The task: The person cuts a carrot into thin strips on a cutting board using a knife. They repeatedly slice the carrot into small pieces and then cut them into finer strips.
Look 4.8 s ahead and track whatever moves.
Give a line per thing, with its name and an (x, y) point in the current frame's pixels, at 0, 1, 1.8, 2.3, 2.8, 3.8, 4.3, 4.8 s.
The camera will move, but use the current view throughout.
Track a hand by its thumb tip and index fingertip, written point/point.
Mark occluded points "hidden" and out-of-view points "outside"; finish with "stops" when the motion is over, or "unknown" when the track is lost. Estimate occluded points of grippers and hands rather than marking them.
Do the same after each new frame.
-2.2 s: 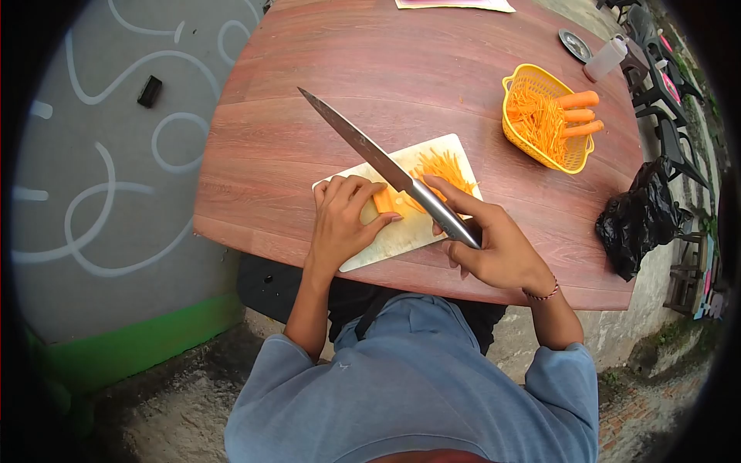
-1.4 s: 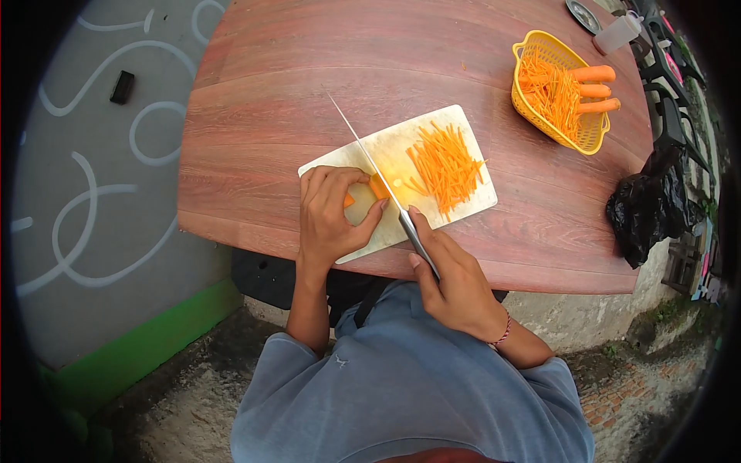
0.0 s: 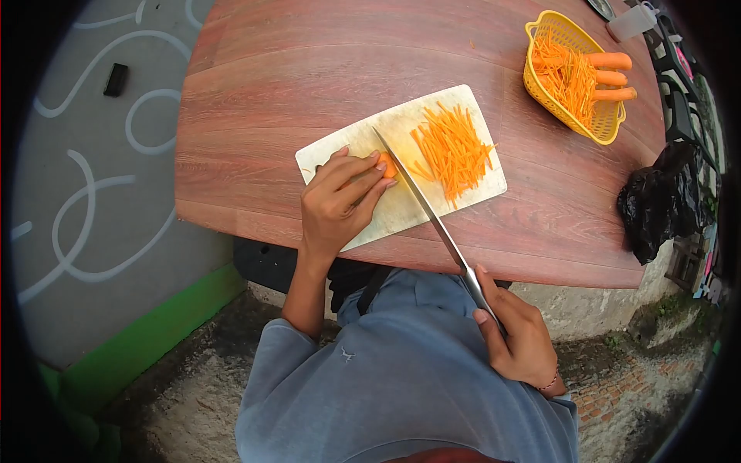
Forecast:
large steel kitchen knife: (438, 225) (439, 224) (436, 229) (418, 222) (431, 218) (424, 208) (412, 194) (404, 192)
right hand: (477, 316)/(478, 262) (485, 333)/(486, 265) (478, 346)/(483, 275) (441, 328)/(448, 275) (459, 303)/(466, 249) (460, 303)/(461, 245) (445, 279)/(447, 227) (437, 283)/(441, 231)

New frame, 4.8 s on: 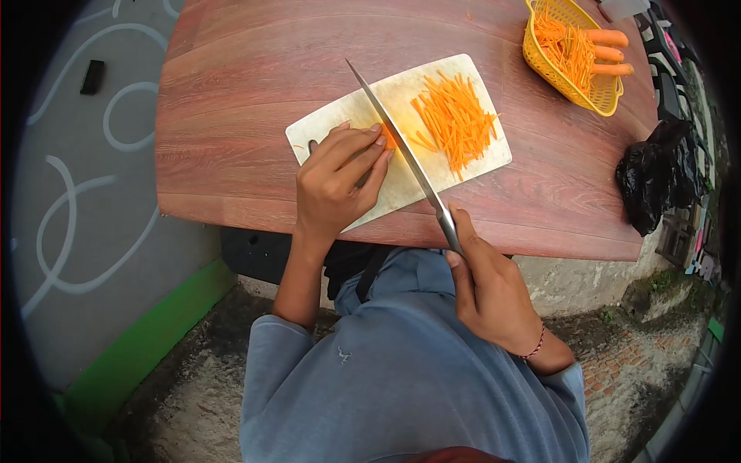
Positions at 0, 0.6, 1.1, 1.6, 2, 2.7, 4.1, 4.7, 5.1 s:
large steel kitchen knife: (411, 162) (398, 118) (402, 127) (389, 110) (387, 113) (386, 120) (377, 103) (382, 116) (383, 131)
right hand: (450, 260)/(453, 202) (431, 192)/(436, 145) (439, 218)/(441, 161) (415, 191)/(421, 138) (419, 196)/(420, 140) (406, 201)/(411, 146) (400, 172)/(402, 120) (412, 208)/(415, 151) (409, 220)/(413, 165)

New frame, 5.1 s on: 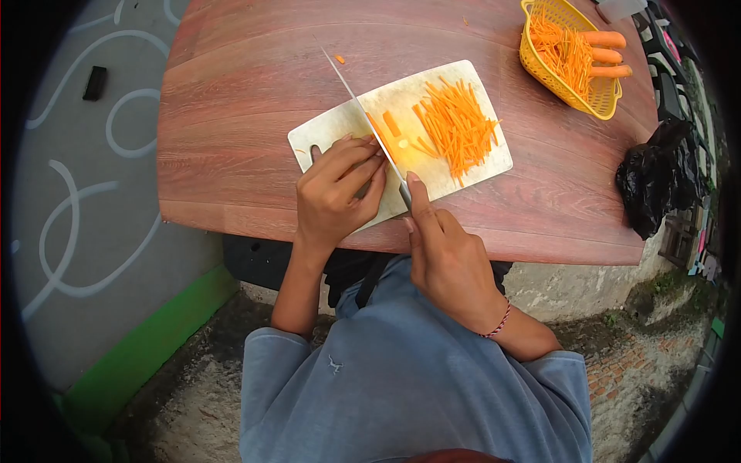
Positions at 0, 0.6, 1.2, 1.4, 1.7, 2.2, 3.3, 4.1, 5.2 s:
large steel kitchen knife: (380, 140) (384, 107) (375, 127) (375, 130) (373, 139) (368, 120) (370, 130) (372, 124) (377, 128)
right hand: (407, 229)/(410, 174) (416, 197)/(418, 139) (407, 221)/(408, 168) (407, 222)/(409, 167) (404, 226)/(404, 172) (394, 192)/(395, 140) (401, 219)/(404, 165) (411, 207)/(409, 155) (413, 210)/(413, 161)

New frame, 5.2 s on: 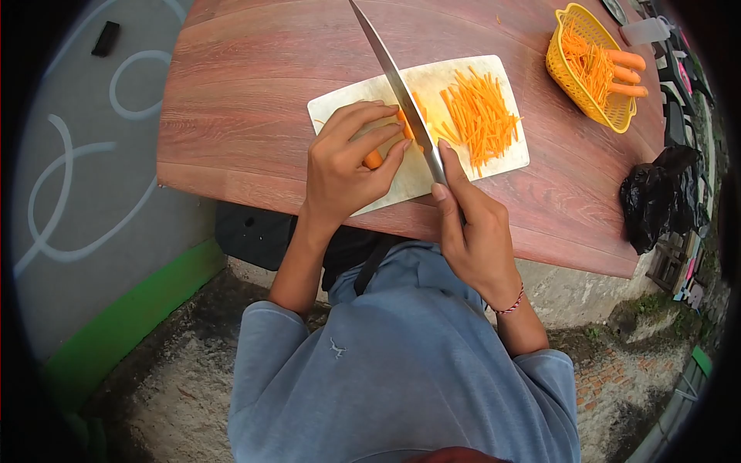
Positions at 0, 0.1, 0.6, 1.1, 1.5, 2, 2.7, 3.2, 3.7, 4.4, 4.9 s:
large steel kitchen knife: (408, 104) (411, 102) (436, 107) (410, 116) (403, 109) (400, 105) (402, 92) (397, 101) (396, 106) stops
short carrot piece: (404, 124) (404, 124) (395, 121) (401, 130) (398, 126) (399, 126) (392, 122) stops
left hand: (397, 141)/(401, 123) (398, 140)/(402, 115) (387, 134)/(387, 116) (392, 144)/(396, 117) (389, 144)/(395, 124) (391, 143)/(395, 125) (384, 139)/(389, 119) (389, 138)/(390, 122) (381, 139)/(383, 116) (384, 137)/(385, 124) (383, 136)/(384, 125)
right hand: (434, 192)/(440, 142) (439, 191)/(444, 141) (463, 199)/(468, 152) (434, 200)/(439, 151) (433, 196)/(436, 147) (418, 197)/(431, 142) (418, 162)/(426, 112) (423, 186)/(428, 135) (420, 190)/(427, 139) (418, 190)/(428, 137) (414, 189)/(422, 136)

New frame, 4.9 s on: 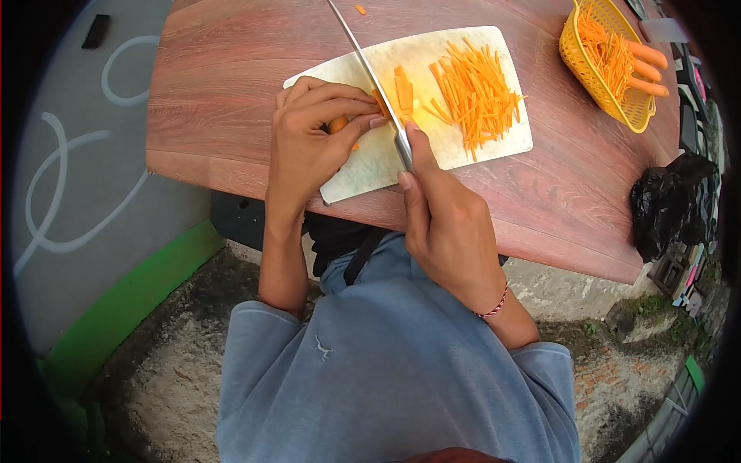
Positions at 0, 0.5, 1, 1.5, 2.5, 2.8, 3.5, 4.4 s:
large steel kitchen knife: (380, 91) (397, 104) (384, 107) (355, 121) (374, 131) (466, 97) (488, 79) (444, 118)
bunch of flat carrot slices: (404, 91) (404, 91) (404, 91) (404, 91) (404, 91) (404, 91) (407, 107) (391, 95)
left hand: (370, 121)/(371, 108) (383, 120)/(372, 105) (346, 127)/(343, 111) (353, 168)/(340, 127) (420, 158)/(391, 104) (418, 145)/(410, 124) (431, 141)/(416, 119) (405, 125)/(395, 94)
right hand: (400, 182)/(411, 123) (434, 190)/(433, 141) (426, 204)/(433, 147) (404, 215)/(407, 160) (424, 218)/(425, 164) (495, 208)/(498, 159) (503, 193)/(511, 150) (477, 216)/(472, 174)

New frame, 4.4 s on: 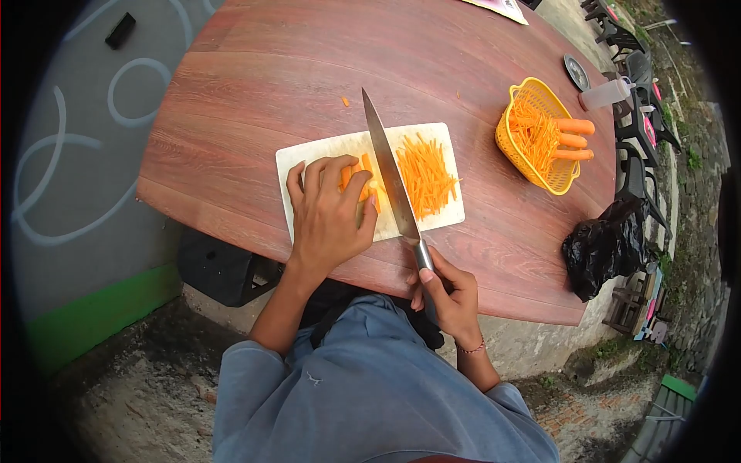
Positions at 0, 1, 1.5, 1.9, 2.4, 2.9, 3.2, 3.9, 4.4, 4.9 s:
large steel kitchen knife: (398, 197) (400, 179) (408, 175) (407, 178) (402, 180) (398, 180) (394, 180) (396, 183) (397, 188) (388, 184)
bunch of flat carrot slices: (360, 177) (360, 180) (362, 185) (364, 181) (370, 179) (370, 188) (360, 191) (369, 195) (373, 193) (378, 191)
left hand: (369, 201)/(364, 177) (367, 200)/(366, 180) (365, 200)/(362, 176) (370, 203)/(372, 191) (374, 207)/(374, 187) (371, 206)/(369, 184) (348, 196)/(346, 183) (363, 199)/(370, 184) (372, 204)/(373, 189) (375, 202)/(372, 190)
right hand: (421, 271)/(417, 240) (417, 247)/(418, 217) (419, 250)/(424, 218) (418, 253)/(424, 222) (416, 256)/(421, 225) (412, 250)/(414, 220) (410, 250)/(412, 219) (415, 260)/(420, 230) (413, 257)/(417, 221) (407, 258)/(408, 224)

